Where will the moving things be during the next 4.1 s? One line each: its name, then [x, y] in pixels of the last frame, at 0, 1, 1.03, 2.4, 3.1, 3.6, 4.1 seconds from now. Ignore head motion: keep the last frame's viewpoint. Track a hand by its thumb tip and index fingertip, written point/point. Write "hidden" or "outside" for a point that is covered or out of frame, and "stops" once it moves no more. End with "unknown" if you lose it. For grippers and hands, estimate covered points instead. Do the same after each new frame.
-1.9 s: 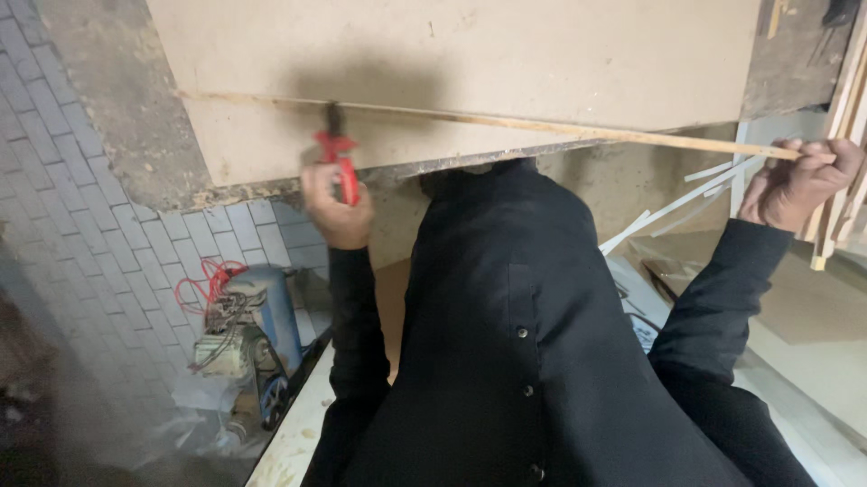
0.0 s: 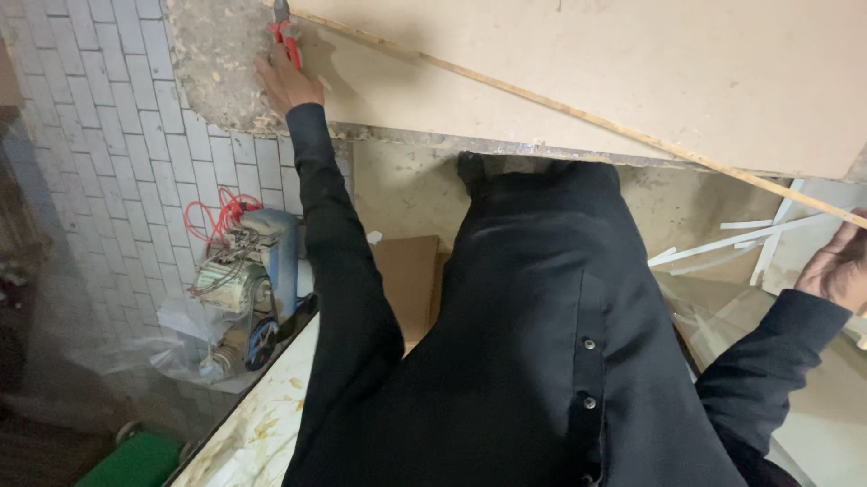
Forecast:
long thin wooden strip: [569, 110] [560, 116] [562, 115] [563, 108] [543, 108] [517, 78] [531, 75]
red-handled pliers: [283, 30] [641, 172] [614, 160] [378, 53] [563, 136] [706, 198] [644, 178]
left hand: [308, 71]/[281, 40] [584, 196]/[614, 171] [568, 186]/[595, 163] [379, 87]/[362, 80] [531, 182]/[554, 145] [649, 227]/[651, 214] [607, 197]/[625, 183]
right hand: outside [866, 231]/outside outside [855, 213]/outside [836, 215]/[853, 200] [767, 185]/[806, 161] [763, 182]/[807, 168]

